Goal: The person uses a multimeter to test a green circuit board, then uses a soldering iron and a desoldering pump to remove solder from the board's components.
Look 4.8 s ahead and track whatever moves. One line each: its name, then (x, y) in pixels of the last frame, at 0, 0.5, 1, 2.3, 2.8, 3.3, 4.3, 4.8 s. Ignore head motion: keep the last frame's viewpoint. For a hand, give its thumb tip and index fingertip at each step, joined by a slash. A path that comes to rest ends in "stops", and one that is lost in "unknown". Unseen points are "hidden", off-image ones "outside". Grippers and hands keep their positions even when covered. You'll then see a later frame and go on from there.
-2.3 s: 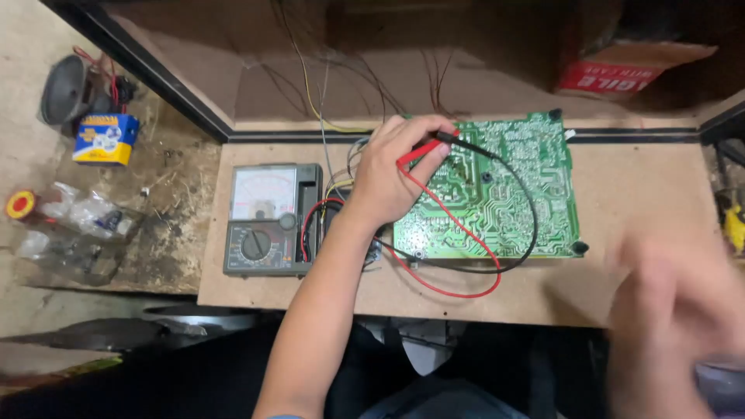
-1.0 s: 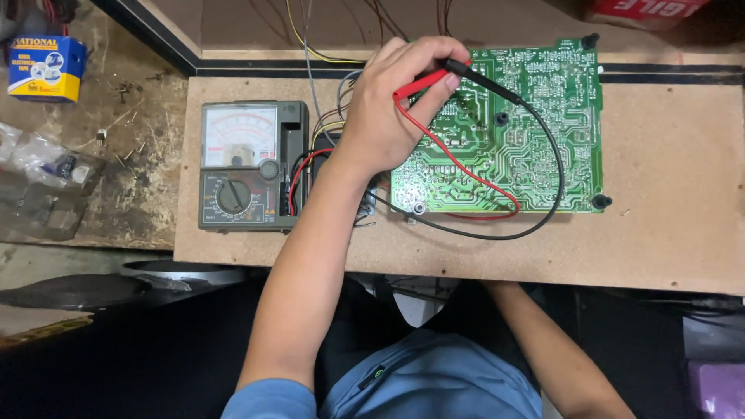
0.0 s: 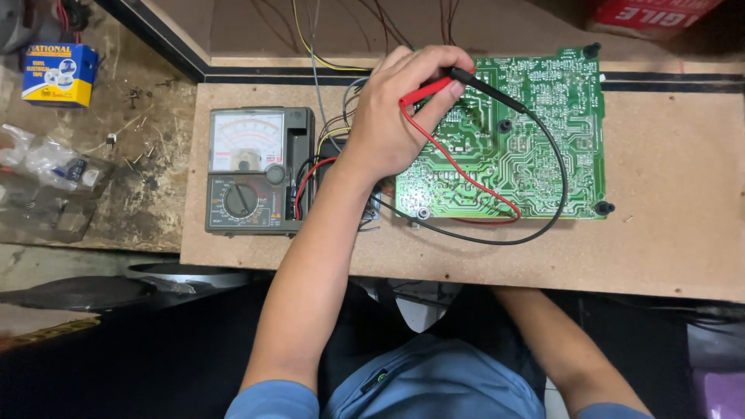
red multimeter probe: (428, 90) (430, 91) (455, 120) (438, 86) stops
black multimeter probe: (485, 88) (490, 91) (529, 105) (549, 81) (554, 100) (557, 95) (559, 90) (555, 96)
left hand: (460, 85)/(467, 74) (461, 89)/(471, 74) (497, 105)/(506, 85) (473, 85)/(476, 83) (470, 75)/(478, 72) stops
right hand: (472, 301)/(454, 292) (482, 314)/(455, 308) (509, 167)/(500, 79) (530, 84)/(522, 71) (529, 103)/(525, 94) (537, 96)/(530, 86) (542, 83)/(530, 81) (535, 89)/(526, 87)

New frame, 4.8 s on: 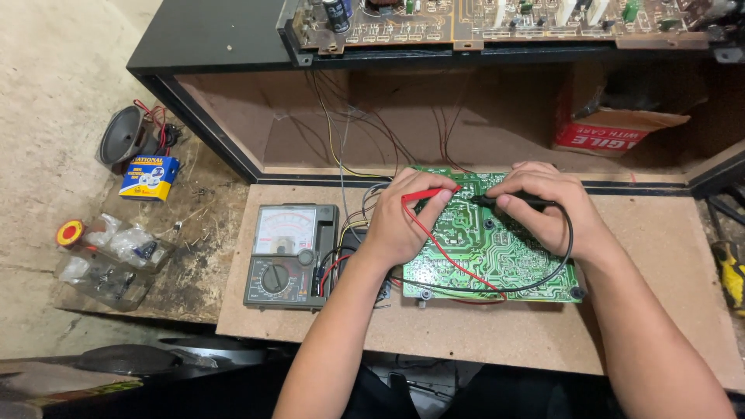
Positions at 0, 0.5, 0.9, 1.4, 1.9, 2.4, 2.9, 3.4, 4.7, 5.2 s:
black multimeter probe: (512, 203) (510, 197) (517, 196) (517, 194) (518, 202) (517, 199) (514, 193) (523, 191) hidden hidden
right hand: (497, 197)/(491, 196) (498, 194)/(489, 189) (502, 191)/(497, 189) (501, 192)/(495, 187) (503, 197)/(496, 195) (503, 192)/(498, 194) (499, 190)/(492, 185) (503, 185)/(498, 187) outside outside

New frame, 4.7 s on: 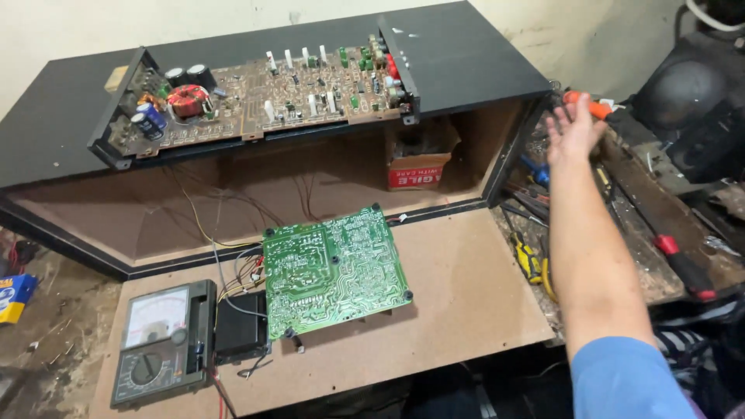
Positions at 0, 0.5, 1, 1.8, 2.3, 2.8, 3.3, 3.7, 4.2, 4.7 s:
orange soldering iron: (584, 104) (589, 176) (555, 222) (436, 385) (384, 411) (484, 339) (438, 353) (431, 351) (422, 357) (432, 354)
blue and yellow desoldering pump: (539, 173) (559, 182) (514, 262) outside outside (314, 362) (258, 238) (261, 239) (269, 237) (273, 236)
right hand: (581, 94)/(592, 101) (572, 199)/(574, 177) unknown

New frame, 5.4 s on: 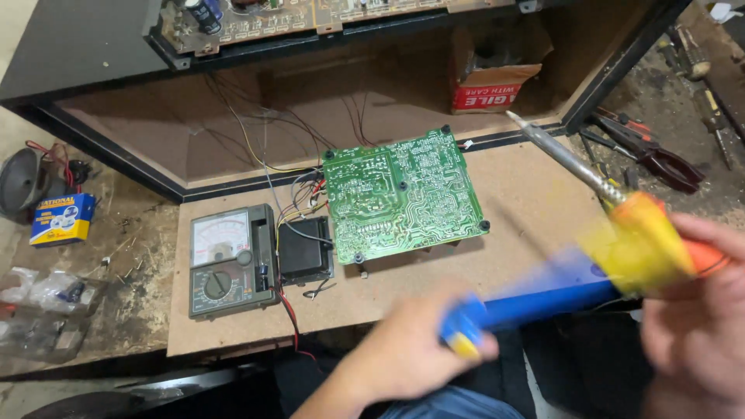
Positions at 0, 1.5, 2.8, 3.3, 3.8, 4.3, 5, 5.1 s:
orange soldering iron: (634, 213) (517, 290) (521, 291) (558, 297) (645, 284) outside (633, 284) (634, 284)
blue and yellow desoldering pump: (489, 317) (328, 148) (335, 165) (284, 187) (551, 386) (612, 393) (401, 228) (404, 230)
left hand: (483, 346)/(467, 300) (318, 169)/(337, 124) (333, 186)/(346, 146) (287, 214)/(306, 159) (546, 411)/(545, 373) (612, 415)/(606, 373) (348, 190)/(383, 195) (351, 190)/(385, 195)
right hand: (717, 280)/(675, 229) (514, 309)/(521, 290) (526, 311)/(526, 285) (583, 354)/(574, 293) (717, 340)/(659, 297) outside (582, 312)/(633, 312) (576, 311)/(634, 315)

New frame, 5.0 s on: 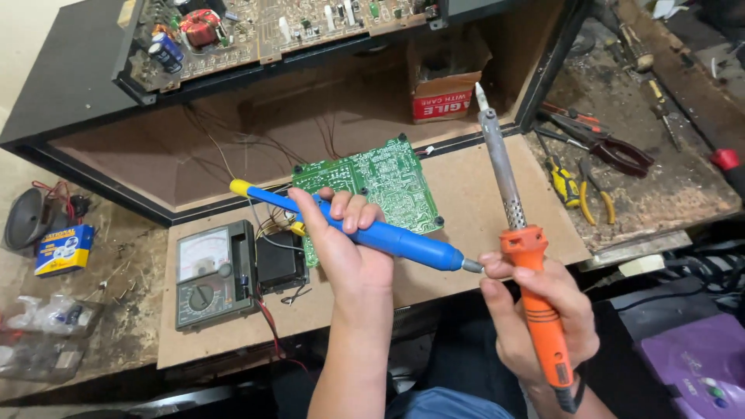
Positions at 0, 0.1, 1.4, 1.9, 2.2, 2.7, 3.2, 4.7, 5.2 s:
orange soldering iron: (525, 250) (527, 251) (618, 200) (682, 192) (590, 214) (547, 214) (525, 193) (516, 189) (522, 194)
blue and yellow desoldering pump: (343, 225) (346, 226) (339, 222) (399, 233) (468, 252) (380, 235) (258, 191) (282, 189) (285, 198)
left hand: (292, 194)/(324, 196) (294, 194)/(325, 195) (277, 193)/(311, 193) (425, 278)/(422, 224) (487, 282)/(468, 247) (392, 270)/(399, 222) (242, 210)/(263, 165) (279, 207)/(288, 167) (291, 206)/(308, 181)
right hand: (490, 281)/(522, 274) (487, 281)/(524, 277) (583, 221)/(608, 212) (663, 228)/(662, 213) (631, 232)/(615, 212) (573, 220)/(560, 199) (542, 185)/(529, 178) (528, 189)/(515, 175) (533, 191)/(522, 177)

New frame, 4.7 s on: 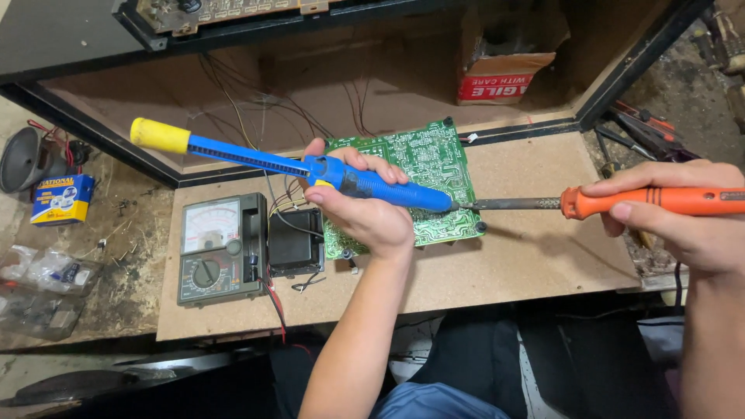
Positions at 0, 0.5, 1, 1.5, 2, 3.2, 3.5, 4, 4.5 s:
orange soldering iron: (591, 204) (596, 210) (683, 187) (566, 327) (617, 237) (591, 223) (592, 221) (593, 224) (654, 227)
blue and yellow desoldering pump: (314, 171) (317, 184) (544, 347) (573, 395) (433, 231) (309, 164) (309, 169) (308, 190) (537, 357)
left hand: (310, 195)/(322, 144) (325, 195)/(346, 164) (538, 392)/(530, 336) (563, 393)/(563, 376) (428, 282)/(448, 223) (299, 192)/(322, 137) (296, 202)/(326, 143) (322, 212)/(338, 166) (523, 389)/(518, 341)
right hand: (607, 206)/(592, 187) (613, 209)/(599, 189) outside/(713, 171) (598, 402)/(551, 351) (658, 266)/(635, 226) (629, 233)/(600, 208) (632, 233)/(602, 207) (631, 234)/(602, 209) (718, 297)/(685, 226)

